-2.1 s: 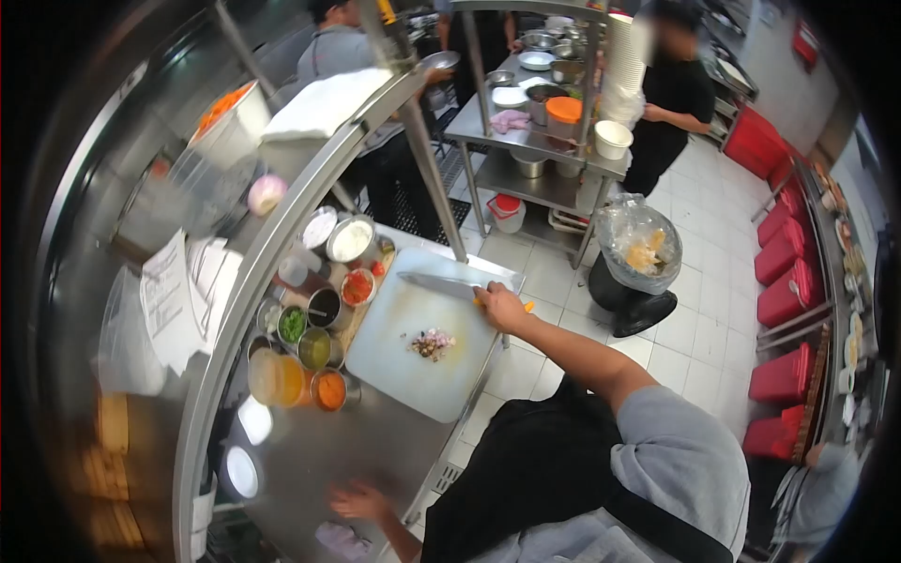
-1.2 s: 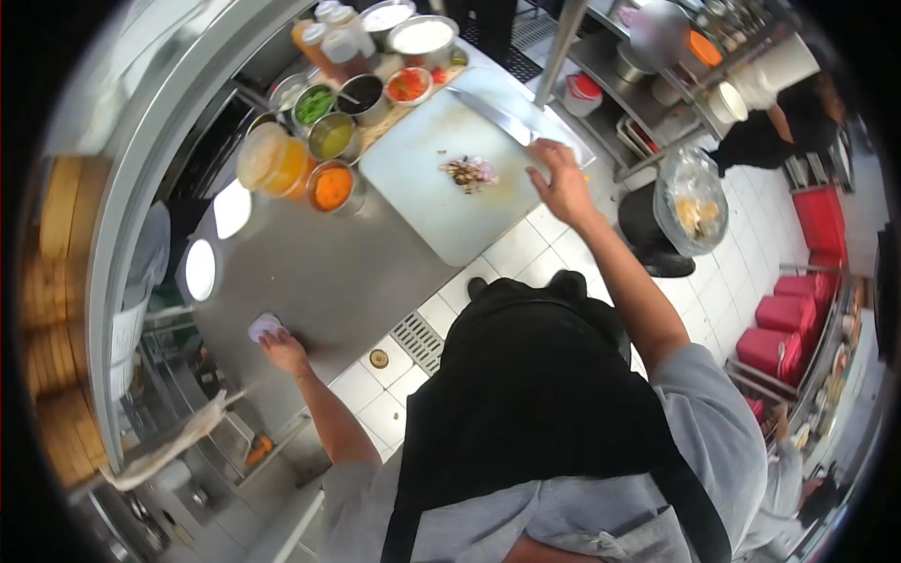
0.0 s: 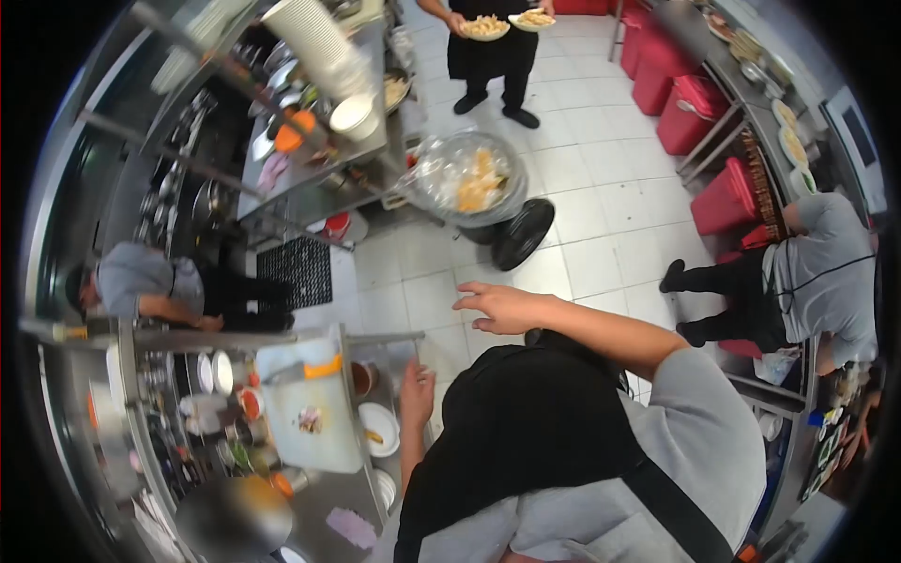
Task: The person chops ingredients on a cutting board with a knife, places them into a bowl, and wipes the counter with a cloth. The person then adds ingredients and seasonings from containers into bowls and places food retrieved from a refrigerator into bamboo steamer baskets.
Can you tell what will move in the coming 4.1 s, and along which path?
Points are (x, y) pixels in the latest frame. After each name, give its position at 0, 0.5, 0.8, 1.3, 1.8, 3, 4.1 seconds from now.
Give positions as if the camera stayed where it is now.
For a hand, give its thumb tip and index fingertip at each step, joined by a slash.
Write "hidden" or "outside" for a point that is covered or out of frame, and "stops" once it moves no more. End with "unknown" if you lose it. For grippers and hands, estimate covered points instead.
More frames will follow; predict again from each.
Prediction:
left hand: (431, 371)/(416, 355) (464, 313)/(452, 316) (526, 172)/(519, 180) (490, 106)/(485, 109) (394, 91)/(388, 94) (378, 87)/(372, 90) (434, 51)/(442, 49)
right hand: (478, 324)/(458, 305) (626, 213)/(625, 200) (689, 281)/(685, 286) (606, 105)/(599, 99) (570, 64)/(566, 62) (503, 27)/(501, 30) (514, 6)/(514, 11)

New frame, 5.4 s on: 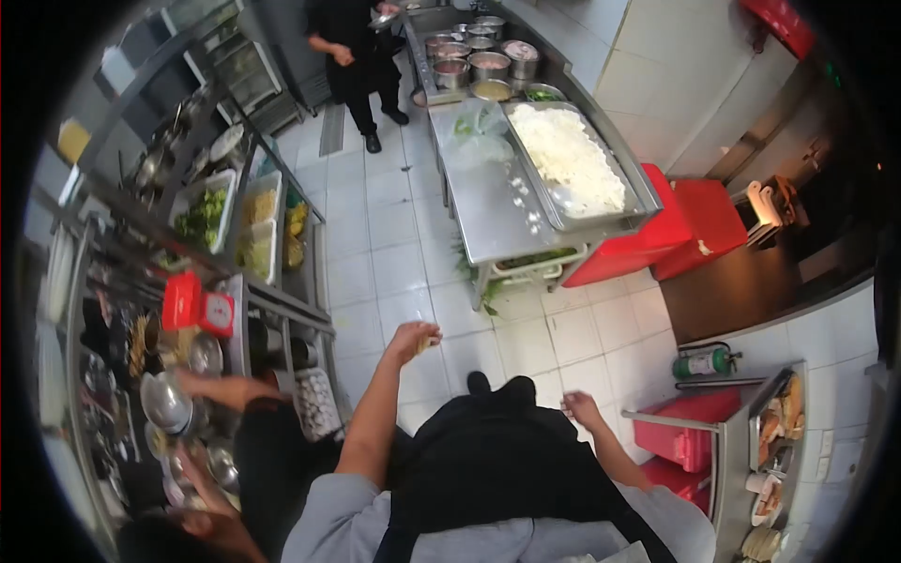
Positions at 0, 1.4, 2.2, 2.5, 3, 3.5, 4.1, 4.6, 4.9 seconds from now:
handful of pale yellow food pieces: (425, 342) hidden (417, 52) (417, 51) (416, 50) (413, 34) (477, 44) (485, 54) (478, 36)
left hand: (435, 325)/(437, 326) (403, 152)/(397, 154) (426, 45)/(426, 47) (430, 46)/(430, 47) (431, 46)/(430, 47) (427, 29)/(428, 31) (480, 42)/(486, 43) (483, 54)/(488, 56) (485, 38)/(487, 42)
right hand: (565, 395)/(562, 395) (417, 51)/(418, 50) (437, 46)/(441, 46) (431, 55)/(432, 56) (427, 53)/(430, 57) (446, 39)/(444, 42) (446, 38)/(448, 38) (444, 38)/(447, 40) (452, 35)/(450, 34)

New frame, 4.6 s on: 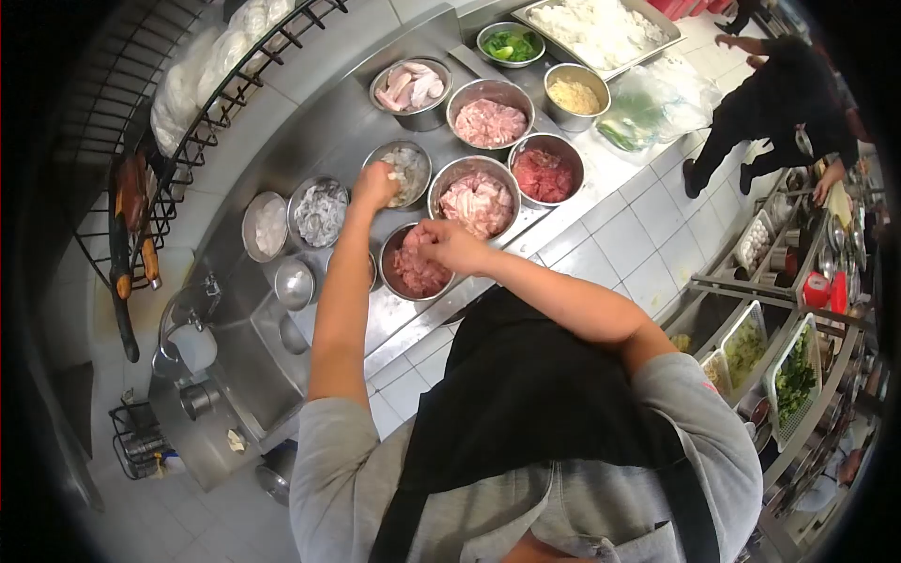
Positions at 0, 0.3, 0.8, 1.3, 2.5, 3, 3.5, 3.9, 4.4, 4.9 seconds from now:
handful of pale yellow food pieces: (390, 180) (362, 194) (402, 182) (396, 173) (756, 80) (782, 58) (779, 36) (793, 46) hidden hidden
small portion of raw pink meat: (422, 242) (425, 245) (466, 226) (649, 219) hidden hidden hidden hidden hidden hidden
few raw peeled shrimp: hidden hidden hidden hidden (760, 84) (788, 60) (783, 39) (796, 49) hidden hidden
left hand: (395, 180)/(392, 173) (376, 168)/(380, 164) (403, 187)/(403, 175) (404, 175)/(402, 165) (762, 85)/(760, 87) (788, 58)/(788, 60) (784, 39)/(784, 40) (796, 47)/(797, 49) unknown
right hand: (419, 246)/(416, 242) (414, 224)/(404, 236) (485, 196)/(462, 205) (680, 203)/(670, 200) (723, 285)/(721, 288) (748, 238)/(747, 241) (751, 182)/(749, 185) (756, 136)/(754, 138) (776, 120)/(775, 121) (779, 108)/(778, 108)

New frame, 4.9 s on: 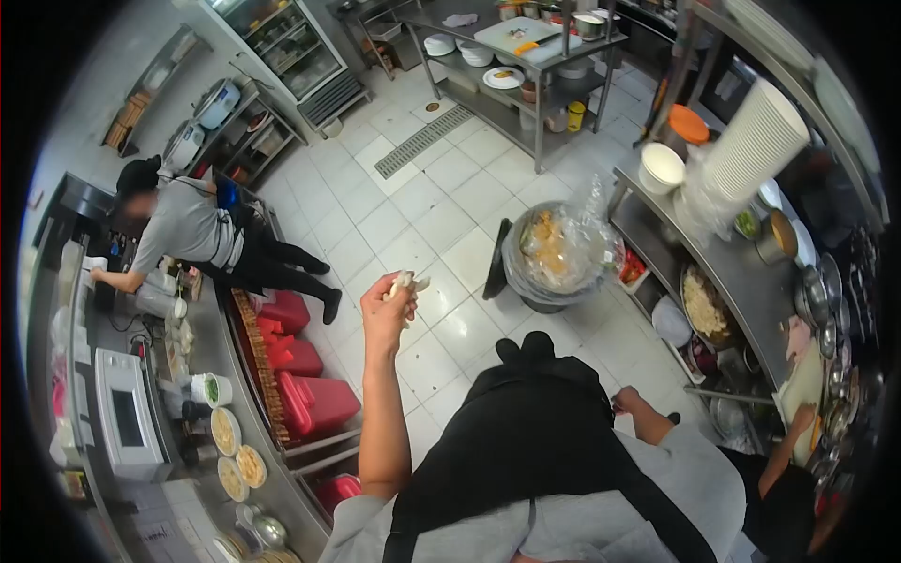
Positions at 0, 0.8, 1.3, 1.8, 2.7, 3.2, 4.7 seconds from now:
handful of pale yellow food pieces: (405, 293) (335, 154) (387, 85) (407, 59) (540, 57) (534, 56) (507, 39)
few raw peeled shrimp: (411, 281) (330, 129) (386, 64) (407, 41) (535, 43) (532, 41) (530, 29)
left hand: (408, 279)/(412, 272) (341, 146)/(346, 146) (393, 82)/(397, 84) (410, 59)/(413, 59) (536, 57)/(543, 59) (534, 57)/(541, 56) (505, 43)/(516, 37)
right hand: (609, 395)/(611, 402) (519, 290)/(526, 293) (499, 138)/(498, 143) (514, 37)/(517, 36) (542, 59)/(556, 62) (526, 53)/(534, 58) (512, 47)/(519, 53)

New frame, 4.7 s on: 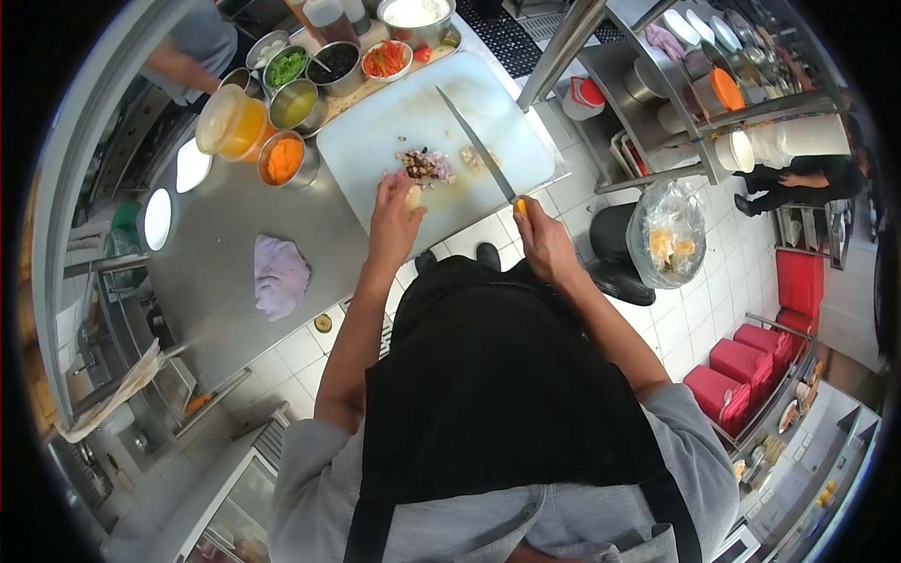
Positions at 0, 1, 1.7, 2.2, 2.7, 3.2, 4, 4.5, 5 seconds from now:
chef's knife with orange handle: (489, 160) (512, 159) (510, 174) (503, 174) (492, 158) (474, 158) (505, 171) (487, 153) (496, 173)
handful of pale yellow food pieces: (414, 198) (484, 157) (480, 163) (482, 164) (476, 163) (482, 158) stops
left hand: (426, 209)/(415, 177) (482, 161)/(493, 143) (475, 170)/(477, 156) (478, 168)/(479, 155) (464, 166)/(466, 155) (465, 166)/(467, 159) (487, 174)/(483, 154) (485, 169)/(482, 158) (480, 173)/(479, 159)
right hand: (518, 212)/(524, 202) (539, 190)/(539, 186) (546, 209)/(553, 205) (532, 212)/(547, 206) (524, 198)/(540, 192) (504, 195)/(517, 187) (527, 222)/(544, 216) (511, 197)/(526, 190) (520, 220)/(536, 212)

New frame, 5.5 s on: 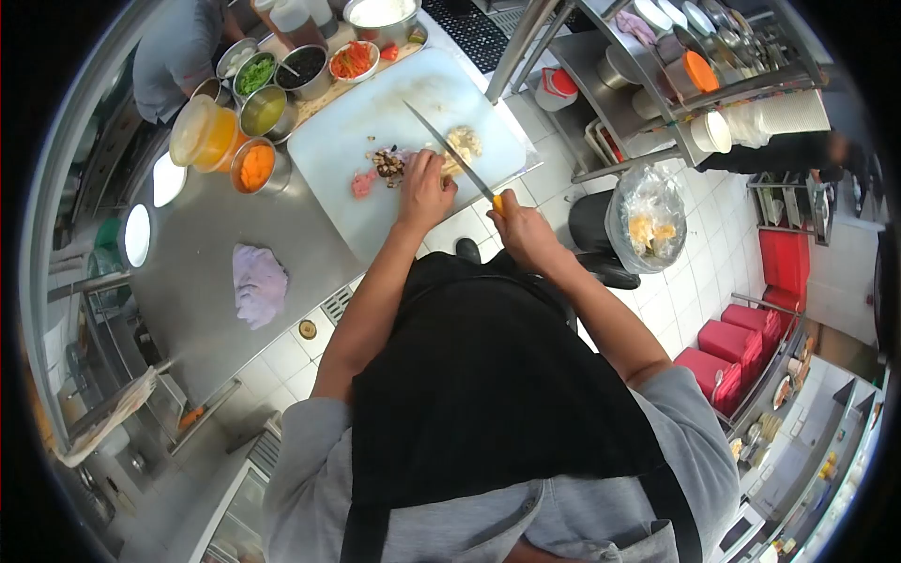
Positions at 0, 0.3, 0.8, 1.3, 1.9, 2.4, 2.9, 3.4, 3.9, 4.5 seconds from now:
chef's knife with orange handle: (463, 165) (450, 160) (463, 180) (450, 161) (453, 180) (448, 150) (487, 188) (484, 169) (465, 152) (462, 115)
handful of pale yellow food pieces: (450, 163) (453, 154) (452, 152) (453, 150) (452, 152) (448, 150) (448, 150) (448, 150) (440, 159) (433, 169)
left hand: (449, 174)/(446, 158) (447, 173)/(446, 159) (439, 173)/(436, 161) (438, 175)/(435, 165) (438, 176)/(436, 172) (416, 172)/(414, 154) (463, 177)/(451, 155) (457, 179)/(447, 148) (353, 197)/(329, 182) (346, 175)/(325, 153)
right hand: (491, 212)/(507, 202) (478, 204)/(493, 196) (489, 223)/(506, 212) (476, 206)/(492, 197) (476, 224)/(492, 213) (486, 198)/(498, 184) (521, 222)/(516, 193) (520, 199)/(508, 198) (497, 193)/(498, 172) (504, 150)/(498, 125)

